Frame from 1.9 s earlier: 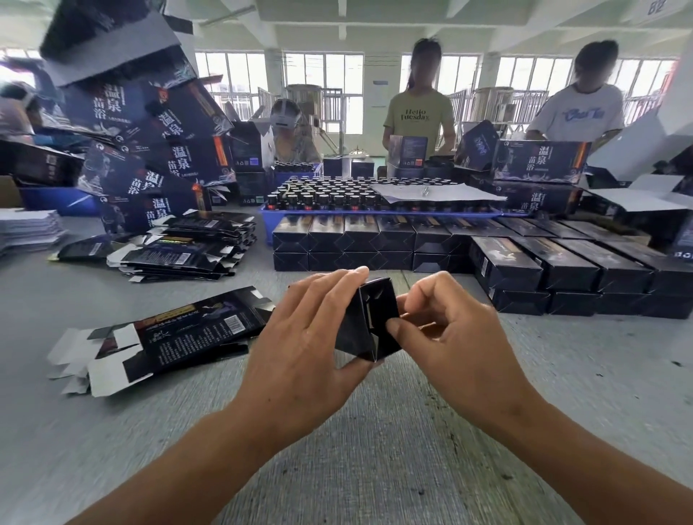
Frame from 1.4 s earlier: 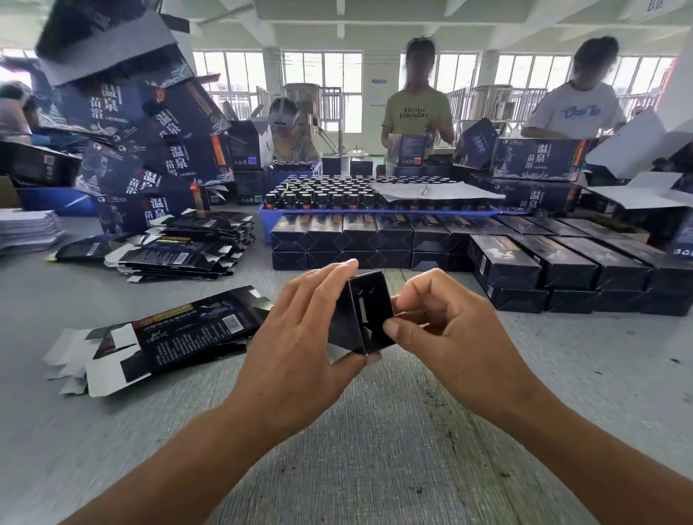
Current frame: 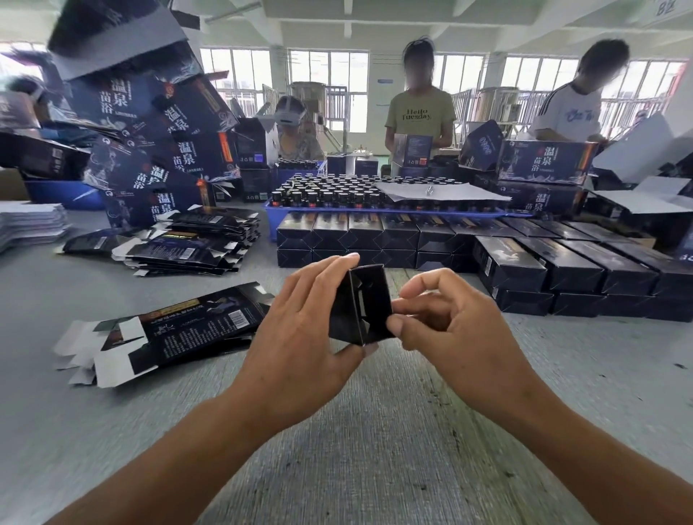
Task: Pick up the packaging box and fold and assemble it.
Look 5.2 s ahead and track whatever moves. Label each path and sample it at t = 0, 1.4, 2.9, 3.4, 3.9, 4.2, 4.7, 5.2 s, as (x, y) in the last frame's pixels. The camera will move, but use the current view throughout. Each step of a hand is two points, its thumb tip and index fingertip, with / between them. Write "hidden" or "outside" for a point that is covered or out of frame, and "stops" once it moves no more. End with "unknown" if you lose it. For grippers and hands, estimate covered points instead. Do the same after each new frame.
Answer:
black printed packaging box: (349, 305) (352, 326) (366, 343) (358, 337) (346, 306) (343, 302) (351, 323) (350, 316)
left hand: (380, 349)/(355, 255) (391, 367)/(376, 281) (405, 389)/(402, 296) (382, 370)/(383, 297) (384, 357)/(355, 256) (381, 353)/(355, 262) (384, 357)/(381, 277) (376, 351)/(360, 264)
right hand: (387, 321)/(400, 300) (382, 332)/(399, 309) (389, 330)/(385, 302) (405, 316)/(382, 280) (402, 292)/(412, 271) (403, 302)/(408, 314) (387, 355)/(355, 354) (377, 347)/(385, 337)

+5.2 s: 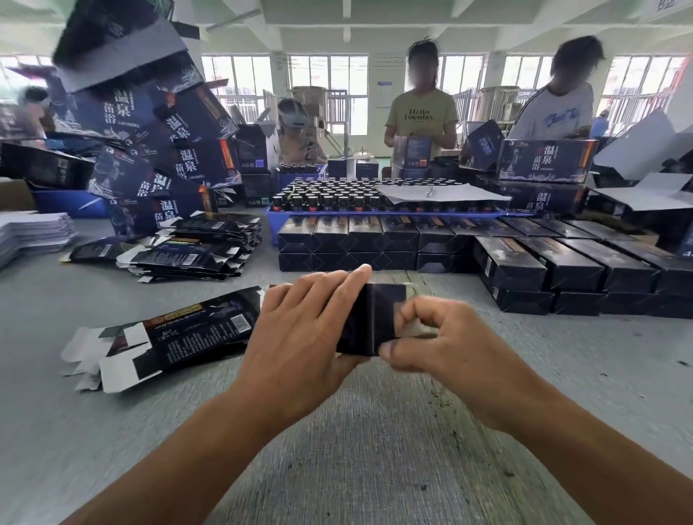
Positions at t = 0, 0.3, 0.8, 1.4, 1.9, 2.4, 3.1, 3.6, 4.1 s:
black printed packaging box: (349, 318) (341, 310) (351, 304) (347, 301) (344, 298) (347, 302) (357, 312) (364, 318) (358, 314)
left hand: (376, 353)/(358, 267) (366, 352)/(346, 256) (372, 353)/(368, 276) (367, 343)/(369, 284) (359, 340)/(364, 276) (374, 346)/(371, 279) (385, 351)/(363, 265) (387, 357)/(371, 270) (387, 351)/(370, 265)
right hand: (375, 349)/(383, 339) (396, 310)/(376, 298) (399, 308)/(384, 264) (403, 304)/(394, 258) (380, 335)/(374, 270) (386, 312)/(405, 277) (384, 314)/(386, 299) (385, 316)/(394, 303) (375, 316)/(389, 279)

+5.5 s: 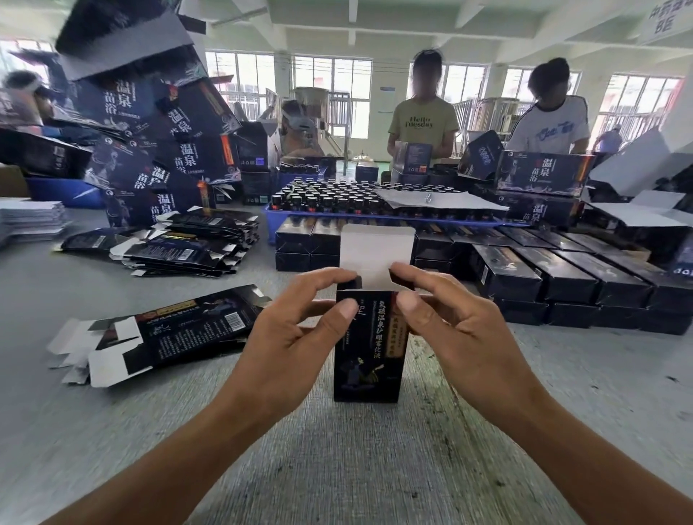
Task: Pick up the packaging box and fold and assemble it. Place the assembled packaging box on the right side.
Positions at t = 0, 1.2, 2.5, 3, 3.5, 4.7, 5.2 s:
black printed packaging box: (370, 341) (361, 348) (448, 324) (457, 288) (474, 292) stops
black printed packaging box: (179, 333) (179, 333) (179, 333) (179, 333) (179, 333) (256, 311) (332, 322)
left hand: (351, 308)/(361, 275) (347, 293)/(354, 255) (364, 349)/(362, 312) (364, 354)/(369, 347) (368, 353)/(364, 346) (313, 335)/(285, 270) (365, 368)/(360, 278)
right hand: (407, 299)/(389, 263) (411, 297)/(398, 284) (454, 307)/(448, 292) (445, 295)/(449, 299) (411, 310)/(421, 295) (384, 329)/(381, 320) (380, 326)/(370, 307)

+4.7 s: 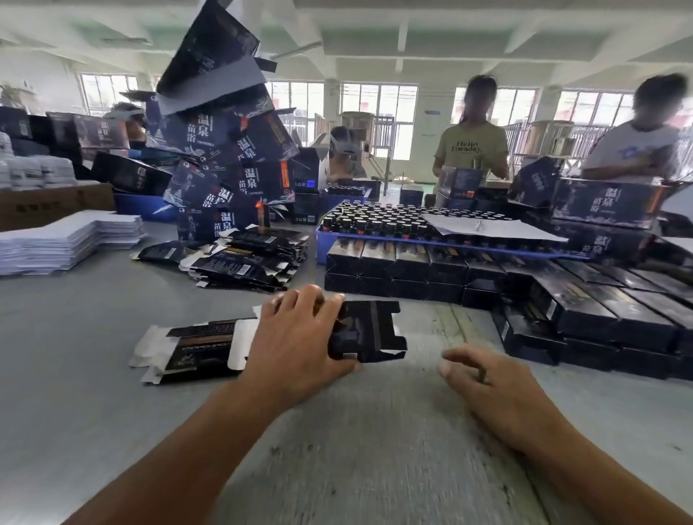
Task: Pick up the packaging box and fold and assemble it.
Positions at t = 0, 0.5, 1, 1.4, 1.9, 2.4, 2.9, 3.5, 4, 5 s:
black printed packaging box: (319, 333) (396, 353) (403, 337) (402, 338) (403, 337) (409, 340) (412, 345) (415, 352) (425, 360) (425, 370)
left hand: (366, 360)/(341, 293) (420, 399)/(418, 308) (414, 378)/(426, 314) (418, 377)/(421, 328) (411, 370)/(423, 319) (414, 381)/(428, 324) (418, 382)/(409, 291) (424, 397)/(419, 307) (435, 399)/(436, 310) (410, 344)/(414, 294)
right hand: (438, 360)/(433, 350) (437, 358)/(428, 338) (450, 341)/(449, 297) (450, 341)/(463, 296) (434, 354)/(430, 322) (437, 351)/(461, 316) (439, 346)/(443, 329) (439, 353)/(443, 345) (430, 361)/(445, 301) (461, 334)/(453, 285)

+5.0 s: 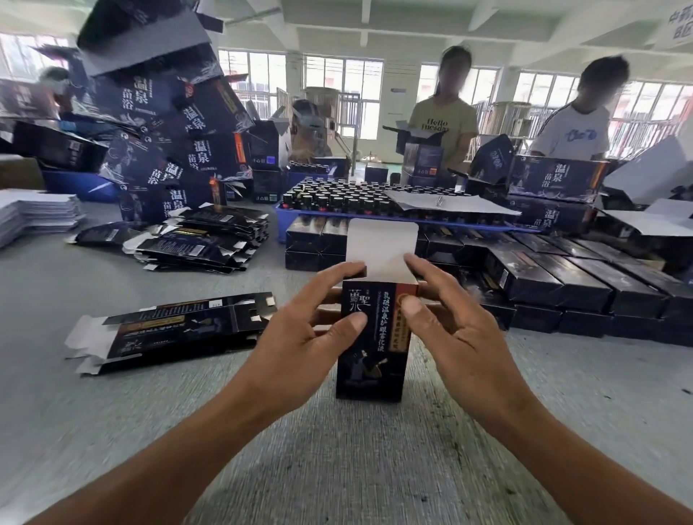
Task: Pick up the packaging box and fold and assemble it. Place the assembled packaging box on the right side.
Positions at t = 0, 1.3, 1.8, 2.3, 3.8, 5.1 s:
black printed packaging box: (374, 338) (375, 341) (373, 339) (373, 331) (484, 273) (484, 273)
black printed packaging box: (177, 329) (177, 329) (177, 329) (177, 329) (175, 328) (220, 307)
left hand: (363, 315)/(366, 263) (352, 280)/(357, 286) (348, 290)/(362, 272) (366, 325)/(363, 267) (280, 313)/(260, 271) (311, 342)/(282, 243)
right hand: (412, 302)/(405, 252) (415, 295)/(408, 285) (416, 296)/(405, 283) (400, 311)/(403, 262) (382, 344)/(389, 333) (390, 348)/(388, 335)

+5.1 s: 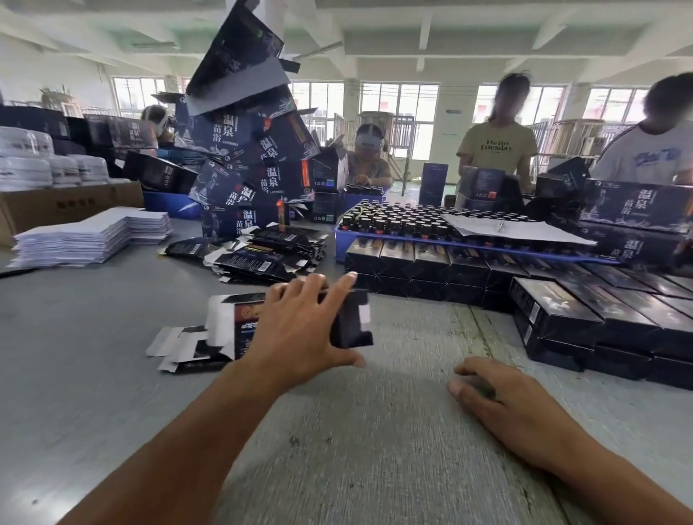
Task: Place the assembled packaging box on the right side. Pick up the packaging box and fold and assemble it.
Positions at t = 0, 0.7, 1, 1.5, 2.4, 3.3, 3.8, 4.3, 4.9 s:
black printed packaging box: (292, 323) (408, 356) (417, 363) (421, 348) (417, 342) (418, 338) (426, 345) (436, 356) (436, 352)
left hand: (373, 364)/(349, 267) (464, 422)/(435, 302) (467, 430)/(459, 306) (448, 394)/(454, 322) (435, 390)/(436, 333) (437, 384)/(444, 328) (447, 395)/(440, 294) (456, 409)/(452, 302) (456, 403)/(449, 297)
right hand: (451, 378)/(448, 364) (450, 356)/(444, 328) (459, 349)/(456, 311) (463, 347)/(459, 304) (468, 350)/(455, 317) (452, 359)/(473, 312) (460, 349)/(462, 331) (459, 350)/(465, 345) (461, 350)/(463, 330)

